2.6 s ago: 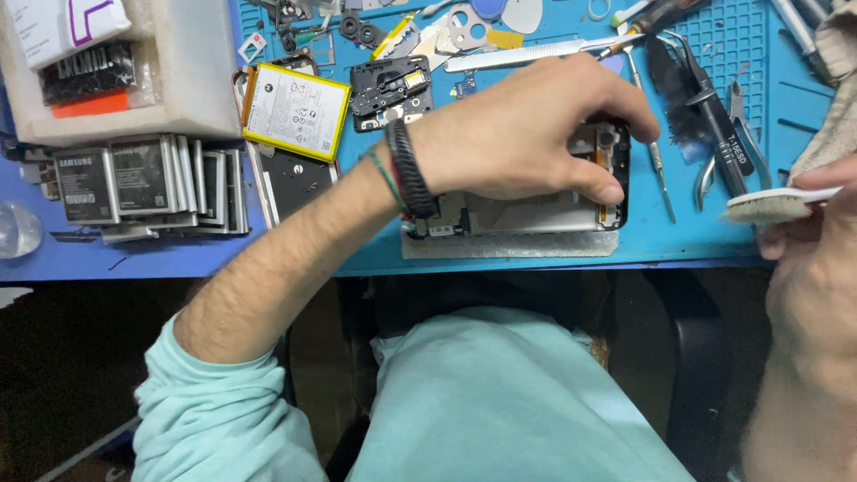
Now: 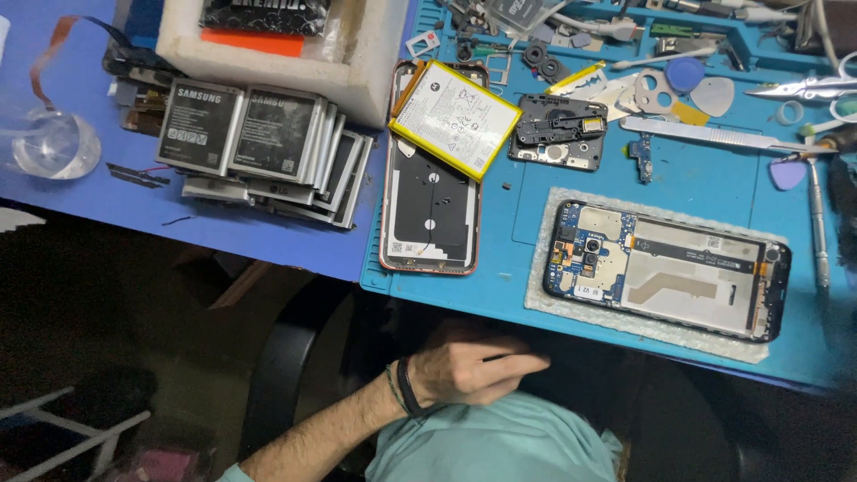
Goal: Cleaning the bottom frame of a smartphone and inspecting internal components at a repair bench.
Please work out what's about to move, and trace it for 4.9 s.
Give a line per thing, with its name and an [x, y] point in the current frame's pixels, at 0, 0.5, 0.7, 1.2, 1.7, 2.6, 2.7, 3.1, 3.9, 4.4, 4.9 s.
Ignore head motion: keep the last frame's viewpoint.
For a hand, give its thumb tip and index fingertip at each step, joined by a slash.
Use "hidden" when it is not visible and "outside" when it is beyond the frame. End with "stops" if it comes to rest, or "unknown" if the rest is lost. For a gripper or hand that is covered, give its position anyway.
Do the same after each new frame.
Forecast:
white toothbrush: hidden [405, 389] [286, 364] [47, 322] [19, 335] [14, 364] [79, 364] [407, 363] [810, 78] [786, 77] [760, 116]
clear spray bottle: [48, 142] [48, 142] [48, 142] [48, 145] [224, 318] [114, 213] [103, 202] [60, 162] stops
narrow black speaker module: [562, 126] [562, 126] [562, 126] [562, 126] [562, 126] [562, 126] [562, 126] [562, 126] [574, 138] [672, 100] [728, 146]
left hand: [522, 369]/[545, 363] [368, 438]/[436, 387] [277, 378]/[314, 359] [53, 344]/[87, 324] [10, 356]/[60, 329] [12, 377]/[56, 369] [78, 365]/[102, 411] [412, 388]/[441, 415] [581, 156]/[581, 124] [659, 71]/[647, 115] [763, 124]/[762, 113]

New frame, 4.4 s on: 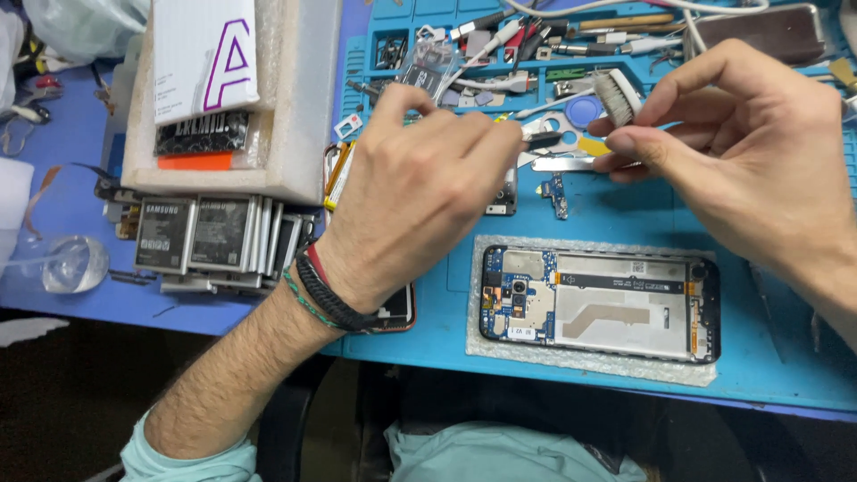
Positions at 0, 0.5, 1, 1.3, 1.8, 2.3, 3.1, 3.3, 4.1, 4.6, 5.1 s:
white toothbrush: [621, 99] [620, 132] [641, 131] [635, 125] [637, 121] [668, 144] [655, 117] [648, 145] [585, 199] [639, 173] [668, 117]
narrow black speaker module: [528, 137] [592, 162] [584, 162] [572, 158] [575, 154] [566, 199] [533, 149] [535, 163] [536, 186] [543, 190] [546, 129]
left hand: [488, 122]/[491, 159] [573, 154]/[575, 143] [541, 131]/[577, 123] [517, 101]/[575, 119] [528, 107]/[572, 130] [556, 171]/[575, 157] [526, 123]/[550, 110] [534, 135]/[547, 127] [553, 152]/[567, 153] [555, 159]/[573, 153] [541, 142]/[531, 128]
right hand: [607, 138]/[650, 121] [605, 188]/[643, 153] [639, 173]/[670, 150] [636, 164]/[662, 145] [607, 169]/[643, 158] [643, 177]/[659, 128] [669, 141]/[665, 117] [674, 145]/[658, 121] [607, 174]/[597, 181] [670, 143]/[649, 147] [698, 106]/[675, 93]

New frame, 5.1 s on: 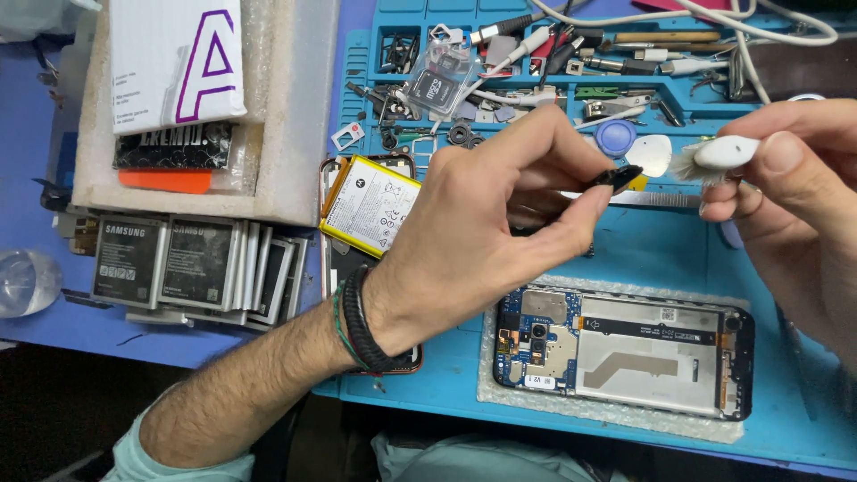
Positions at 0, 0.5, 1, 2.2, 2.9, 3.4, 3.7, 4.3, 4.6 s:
white toothbrush: [723, 155] [731, 166] [678, 233] [709, 145] [636, 219] [784, 87] [650, 174] [645, 237] [618, 274]
narrow black speaker module: [609, 181] [642, 198] hidden [571, 202] [557, 227] [568, 215] [578, 207] [590, 238] [619, 215]
left hand: [607, 200]/[596, 183] [633, 196]/[590, 227] [637, 237]/[625, 240] [619, 209]/[609, 180] [601, 217]/[599, 214] [611, 208]/[597, 200] [613, 201]/[610, 187] [598, 203]/[607, 221] [614, 217]/[591, 241]
right hand: [764, 149]/[732, 128] [788, 152]/[756, 134] [732, 217]/[698, 205] [763, 140]/[735, 113] [677, 201]/[655, 195] [818, 78]/[785, 79] [687, 186]/[674, 155] [690, 212]/[671, 210] [652, 248]/[638, 250]

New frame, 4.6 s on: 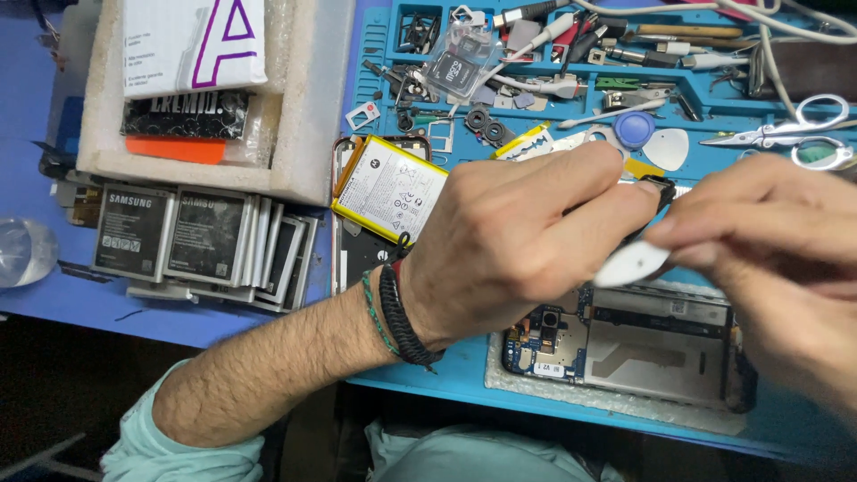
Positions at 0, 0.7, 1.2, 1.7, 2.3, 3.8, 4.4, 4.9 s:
white toothbrush: [633, 262] [563, 360] [591, 305] [614, 260] [749, 107] [650, 234] [662, 201] [628, 227]
narrow black speaker module: [653, 195] [649, 174] [646, 176] [644, 177] [587, 137] [617, 157] [609, 163] [639, 194]
left hand: [650, 196]/[621, 222] [637, 175]/[603, 229] [660, 142]/[619, 198] [629, 99]/[654, 81] [587, 104]/[591, 77] [640, 142]/[575, 172] [643, 178]/[646, 163] [650, 248]/[576, 258]
right hand: [669, 237]/[656, 239] [605, 345]/[582, 343] [630, 247]/[616, 249] [634, 223]/[640, 241] [805, 112]/[772, 93] [718, 203]/[673, 214] [702, 190]/[686, 180] [673, 198]/[656, 202]

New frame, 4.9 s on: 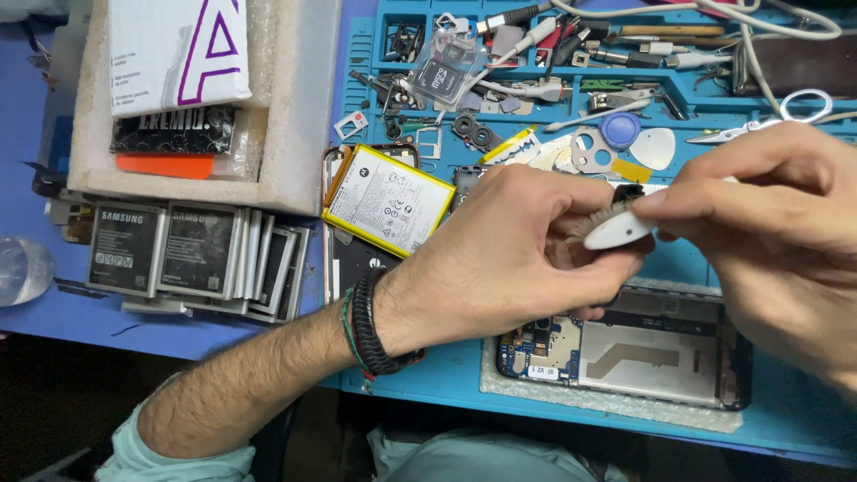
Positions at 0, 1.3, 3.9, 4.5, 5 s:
white toothbrush: [620, 229] [743, 144] [808, 53] hidden hidden
narrow black speaker module: [627, 198] [643, 243] [673, 222] stops
black motherboard cover with camera lens: [467, 183] [467, 183] [510, 240] [638, 193] [688, 152]
left hand: [640, 252]/[566, 264] [648, 275]/[642, 283] [492, 257]/[513, 166] [602, 217]/[726, 62] [692, 210]/outside
right hand: [664, 199]/[647, 204] [794, 159]/[750, 143] outside/[853, 30] [698, 171]/[689, 153] [737, 156]/[685, 170]

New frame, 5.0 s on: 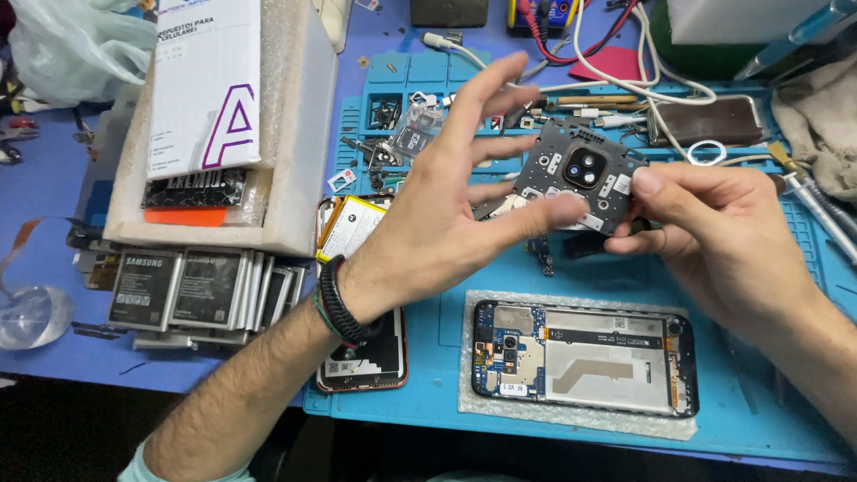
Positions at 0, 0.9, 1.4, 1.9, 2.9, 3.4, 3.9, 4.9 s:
white toothbrush: hidden [630, 199] [556, 266] [555, 269] [597, 218] [607, 193] [641, 183] [699, 167]
black motherboard cover with camera lens: [578, 175] [492, 207] [505, 219] [512, 221] [510, 223] [521, 229] [525, 229] [501, 198]
left hand: [574, 213]/[522, 59] [512, 170]/[474, 207] [533, 193]/[510, 220] [541, 195]/[514, 221] [536, 186]/[500, 218] [538, 188]/[525, 226] [537, 189]/[519, 225] [521, 179]/[502, 213]
right hand: [639, 182]/[606, 196] [662, 204]/[649, 181] [601, 231]/[571, 242] [597, 236]/[565, 252] [632, 197]/[616, 199] [643, 176]/[628, 179] [590, 217]/[589, 225] [728, 196]/[706, 153]

